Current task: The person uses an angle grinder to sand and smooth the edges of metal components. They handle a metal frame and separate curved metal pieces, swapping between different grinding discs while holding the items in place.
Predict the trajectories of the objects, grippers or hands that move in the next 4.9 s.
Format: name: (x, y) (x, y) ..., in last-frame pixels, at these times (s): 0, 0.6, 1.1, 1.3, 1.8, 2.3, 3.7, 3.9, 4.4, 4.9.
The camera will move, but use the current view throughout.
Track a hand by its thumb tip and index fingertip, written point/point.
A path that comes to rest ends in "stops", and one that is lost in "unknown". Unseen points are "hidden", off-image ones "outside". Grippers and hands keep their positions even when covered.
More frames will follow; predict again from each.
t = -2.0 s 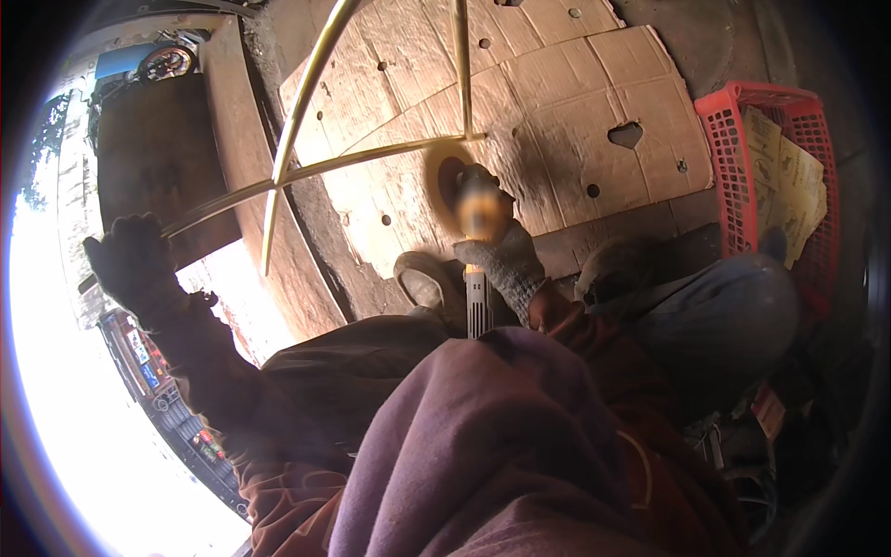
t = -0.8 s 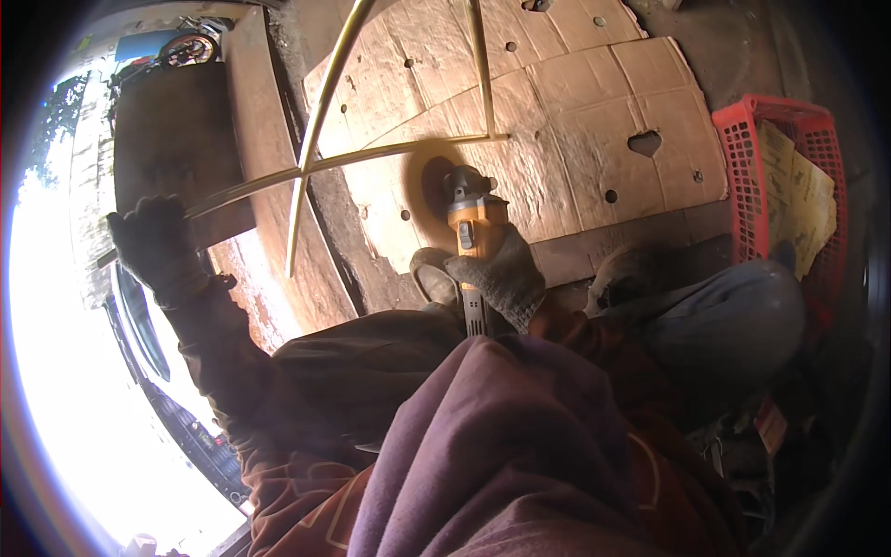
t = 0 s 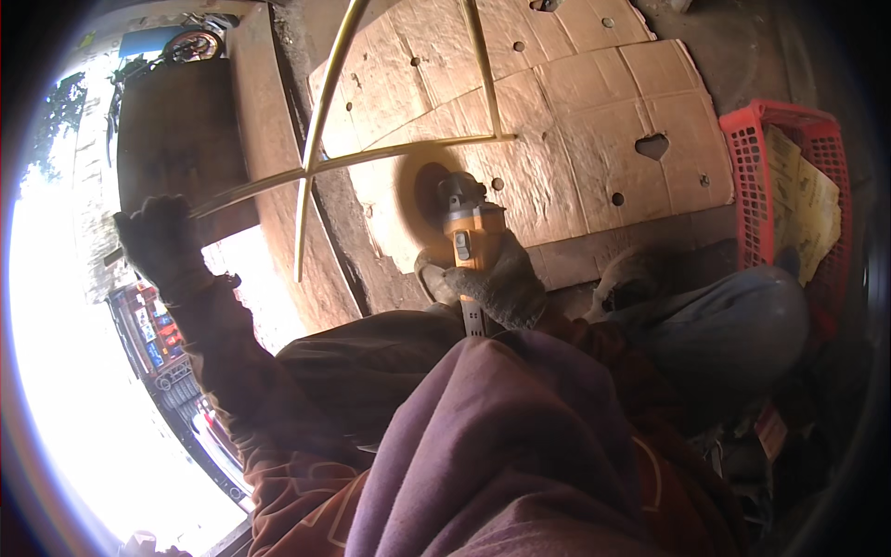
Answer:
yellow angle grinder: (472, 237) (486, 231) (497, 224) (500, 222) (505, 221) (507, 219) (502, 217) (504, 217) (504, 215) (494, 220)
left hand: (159, 200)/(171, 213) (169, 199)/(174, 215) (169, 208)/(170, 215) (175, 208)/(175, 213) (170, 208)/(173, 216) (175, 210)/(177, 218) (156, 215)/(158, 225) (149, 216)/(152, 227) (147, 216)/(151, 228) (136, 214)/(163, 233)
right hand: (443, 265)/(471, 236) (462, 258)/(481, 235) (474, 250)/(491, 229) (476, 249)/(493, 227) (481, 245)/(498, 223) (484, 242)/(500, 225) (474, 243)/(490, 219) (476, 240)/(491, 218) (480, 238)/(495, 217) (465, 247)/(481, 226)

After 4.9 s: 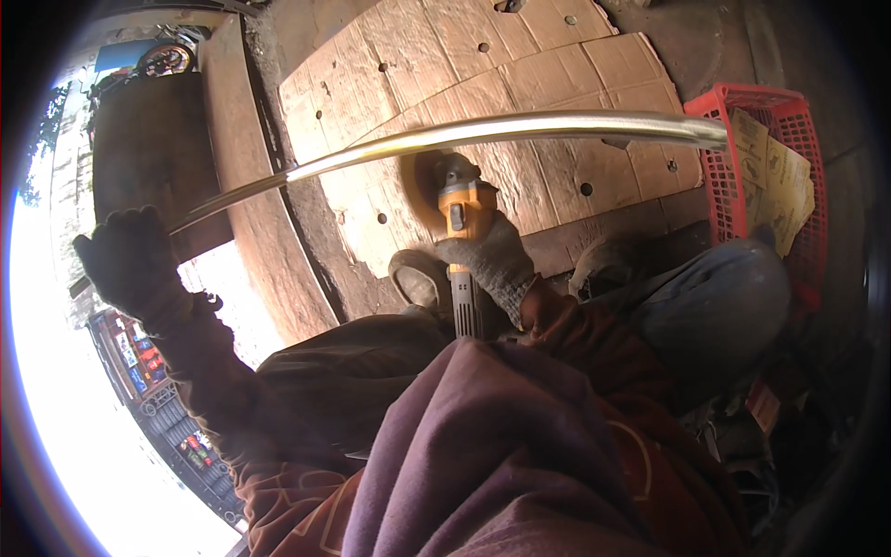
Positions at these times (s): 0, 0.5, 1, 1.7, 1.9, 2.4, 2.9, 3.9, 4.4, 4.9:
yellow angle grinder: (465, 216) (462, 218) (456, 223) (445, 230) (453, 226) (473, 215) (456, 224) (471, 214) (477, 211) (479, 209)
left hand: (114, 220)/(139, 241) (122, 213)/(135, 230) (105, 234)/(133, 256) (116, 220)/(137, 233) (99, 237)/(121, 257) (99, 236)/(120, 256) (99, 238)/(120, 256) (110, 235)/(134, 246) (112, 236)/(133, 247) (98, 241)/(123, 257)
right hand: (438, 243)/(453, 222) (436, 250)/(452, 225) (431, 252)/(449, 227) (421, 262)/(448, 230) (430, 256)/(448, 228) (450, 241)/(465, 219) (433, 252)/(448, 230) (448, 240)/(458, 215) (454, 233)/(462, 218) (456, 231)/(468, 214)

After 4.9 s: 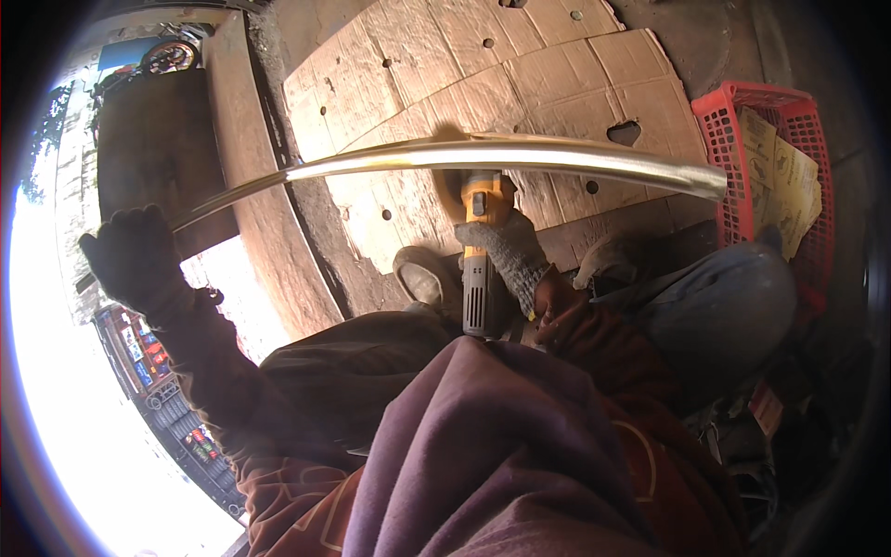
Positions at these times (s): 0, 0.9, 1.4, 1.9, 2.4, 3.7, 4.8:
yellow angle grinder: (483, 206) (457, 220) (475, 211) (479, 208) (468, 211) (478, 218) (485, 200)
left hand: (102, 241)/(127, 257) (122, 223)/(141, 238) (129, 227)/(149, 241) (157, 213)/(159, 228) (152, 216)/(153, 228) (129, 232)/(134, 246) (130, 228)/(130, 252)
right hand: (460, 228)/(472, 211) (434, 252)/(445, 227) (449, 237)/(462, 217) (452, 235)/(464, 215) (446, 241)/(456, 219) (454, 248)/(465, 225) (460, 219)/(469, 209)

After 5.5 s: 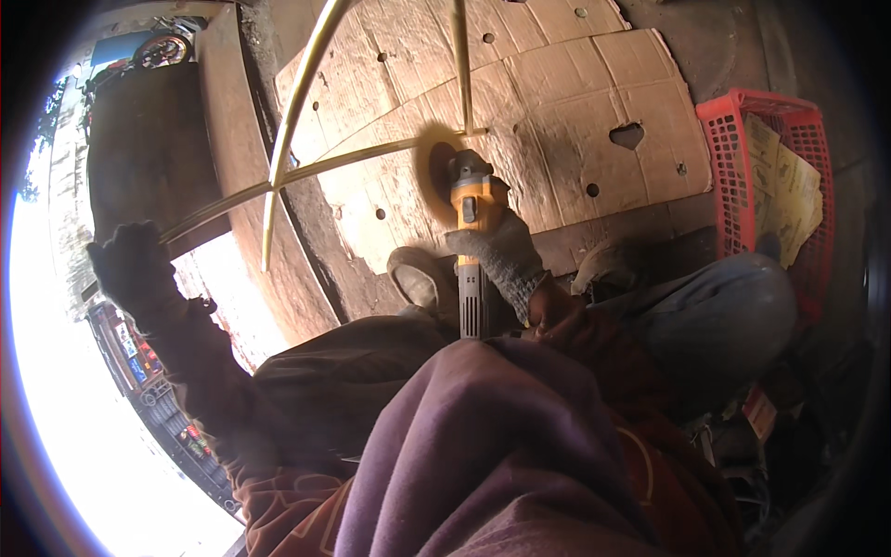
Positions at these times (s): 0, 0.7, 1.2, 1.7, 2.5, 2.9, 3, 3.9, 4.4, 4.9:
yellow angle grinder: (473, 209) (481, 222) (699, 262) (841, 365) (582, 227) (487, 234) (489, 236) (523, 209) (521, 201) (524, 200)
brass-colored metal tube frame: (326, 164) (325, 152) (309, 165) (340, 134) (378, 95) (361, 114) (368, 114) (378, 100) stops
left hand: (147, 231)/(146, 243) (144, 195)/(145, 200) (89, 170)/(116, 192) (165, 80)/(187, 93) (313, 41)/(309, 27) (309, 60)/(328, 44) (315, 62)/(334, 48) (329, 27)/(349, 23) (328, 30)/(352, 24) (320, 31)/(339, 27)
right hand: (449, 236)/(461, 217) (461, 250)/(470, 230) (690, 280)/(666, 257) (845, 379)/(840, 315) (567, 276)/(575, 236) (481, 282)/(497, 238) (484, 282)/(503, 238) (509, 248)/(540, 209) (505, 237)/(531, 206) (507, 237)/(532, 205)

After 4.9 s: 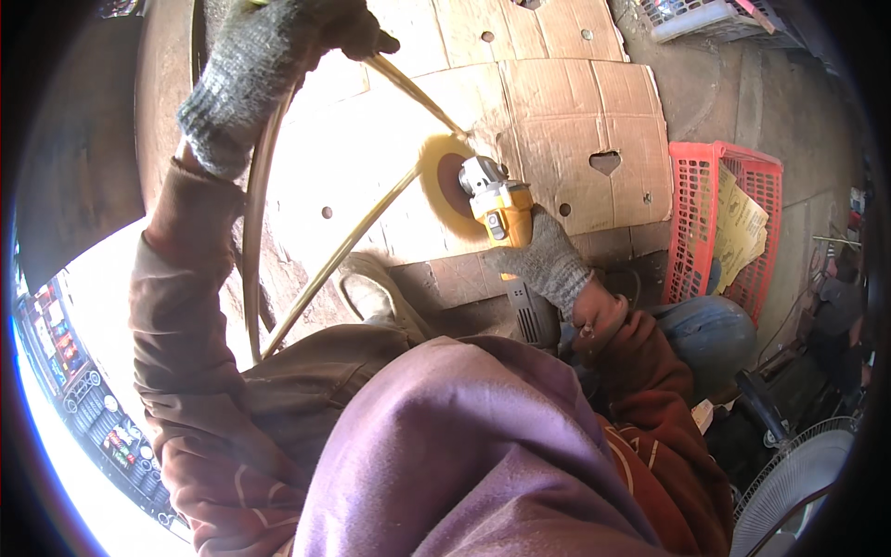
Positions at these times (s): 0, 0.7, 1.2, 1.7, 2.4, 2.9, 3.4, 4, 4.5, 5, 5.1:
yellow angle grinder: (501, 214) (502, 209) (500, 209) (497, 211) (476, 241) (473, 262) (511, 225) (525, 209) stops
brass-colored metal tube frame: (398, 78) (363, 80) (364, 75) (380, 80) (419, 95) (343, 216) (356, 230) (352, 221) (354, 213) (349, 207) (349, 204)
left hand: outside (289, 24)/outside outside outside outside (524, 24)/(518, 20) (586, 65)/(547, 49) (594, 54)/(542, 56) (585, 43)/(546, 52) (564, 41)/(528, 41) (564, 34)/(526, 40)
right hand: (485, 253)/(505, 219) (482, 247)/(504, 217) (480, 250)/(501, 216) (480, 256)/(500, 218) (463, 290)/(476, 239) (462, 317)/(466, 254) (497, 272)/(500, 228) (511, 252)/(519, 218) stops

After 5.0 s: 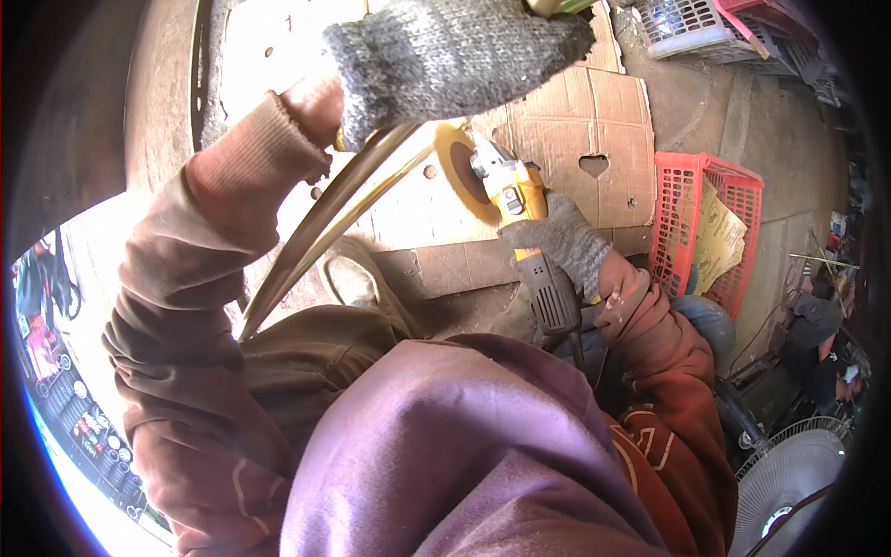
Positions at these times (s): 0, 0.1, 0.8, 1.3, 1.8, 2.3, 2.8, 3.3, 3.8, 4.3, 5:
yellow angle grinder: (518, 196) (518, 197) (452, 254) (447, 255) (465, 241) (480, 221) (482, 226) (637, 236) (668, 272) (778, 353) (615, 250)
brass-colored metal tube frame: (362, 167) (362, 165) (420, 51) (408, 52) (393, 54) (381, 46) (401, 42) (466, 86) (370, 81) (423, 60) (647, 21)
left hand: (586, 38)/(553, 35) (587, 32)/(551, 34) outside outside outside outside outside (542, 33)/outside (352, 40)/(330, 8) outside (626, 50)/(615, 13)
right hand: (501, 233)/(507, 210) (501, 233)/(508, 210) (443, 302)/(462, 244) (437, 302)/(447, 239) (444, 286)/(456, 235) (456, 264)/(475, 222) (462, 267)/(474, 232) (624, 241)/(613, 235) (673, 271)/(650, 252) (773, 366)/(773, 316) (656, 290)/(644, 222)

